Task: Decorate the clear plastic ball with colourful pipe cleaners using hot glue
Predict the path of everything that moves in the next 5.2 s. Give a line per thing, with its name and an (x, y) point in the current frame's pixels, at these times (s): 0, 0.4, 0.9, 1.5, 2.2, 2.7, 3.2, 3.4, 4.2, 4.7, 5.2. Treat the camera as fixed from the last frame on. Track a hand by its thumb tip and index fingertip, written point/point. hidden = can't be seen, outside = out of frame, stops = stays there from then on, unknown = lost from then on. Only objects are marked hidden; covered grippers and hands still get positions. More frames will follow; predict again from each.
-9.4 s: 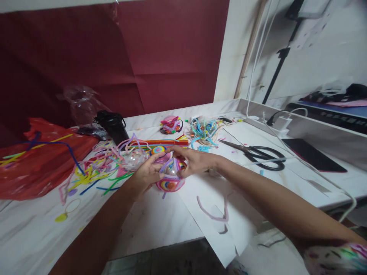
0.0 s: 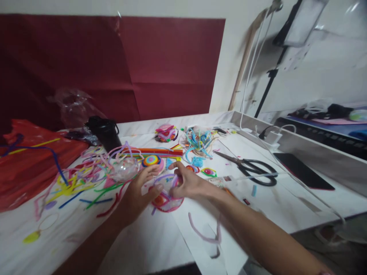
clear plastic ball with pink and purple trim and orange eyes: (167, 192) (168, 191) (169, 196) (168, 194) (164, 195) (161, 198) (160, 206) (163, 208) (163, 207) (166, 207) (164, 210)
left hand: (161, 183)/(159, 167) (174, 194)/(168, 172) (174, 197)/(169, 176) (171, 198)/(167, 176) (162, 186)/(163, 173) (159, 189)/(158, 172) (155, 193)/(158, 174) (156, 196)/(158, 176) (157, 196)/(160, 178) stops
right hand: (170, 195)/(168, 171) (174, 193)/(169, 170) (175, 194)/(170, 174) (174, 195)/(170, 174) (178, 192)/(170, 172) (177, 195)/(167, 176) (176, 201)/(166, 180) (177, 203)/(166, 184) (175, 206)/(169, 186) (174, 204)/(169, 183) (174, 194)/(171, 176)

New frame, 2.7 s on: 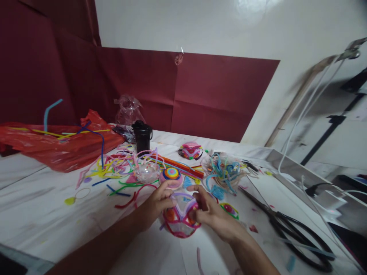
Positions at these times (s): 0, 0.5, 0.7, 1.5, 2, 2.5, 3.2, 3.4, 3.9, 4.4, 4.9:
clear plastic ball with pink and purple trim and orange eyes: (182, 214) (179, 221) (181, 225) (182, 224) (185, 225) (182, 227) (184, 231) (182, 229) (182, 232) stops
left hand: (178, 203)/(180, 185) (174, 206)/(178, 187) (173, 209)/(177, 189) (174, 209)/(179, 192) (178, 208)/(180, 192) (176, 208)/(180, 193) (179, 204)/(180, 197) (179, 201)/(180, 194) (176, 198)/(178, 190) (174, 204)/(177, 197) (171, 213)/(172, 202)
right hand: (195, 218)/(188, 193) (195, 224)/(187, 197) (194, 226)/(186, 200) (193, 228)/(189, 205) (193, 226)/(190, 202) (193, 215)/(192, 195) (200, 239)/(199, 217) (202, 244)/(200, 219) (203, 243)/(201, 219) (211, 247)/(206, 228) (211, 250)/(206, 230)

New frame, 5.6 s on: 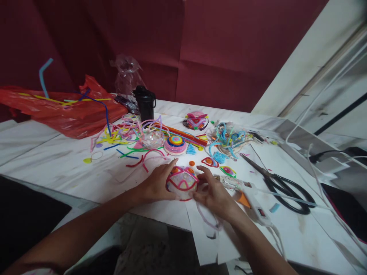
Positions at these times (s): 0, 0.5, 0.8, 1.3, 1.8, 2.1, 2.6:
clear plastic ball with pink and purple trim and orange eyes: (183, 183) (184, 174) (186, 176) (187, 179) (185, 176) stops
left hand: (178, 200)/(178, 160) (179, 190)/(179, 154) (179, 190)/(181, 159) (177, 196)/(173, 155) (172, 171)/(178, 165) (172, 169)/(177, 166) (172, 170)/(175, 168)
right hand: (191, 192)/(195, 168) (199, 181)/(202, 164) (195, 182)/(200, 166) (194, 188)/(197, 172) (196, 185)/(199, 168) (195, 185)/(198, 167) (194, 187)/(195, 167)

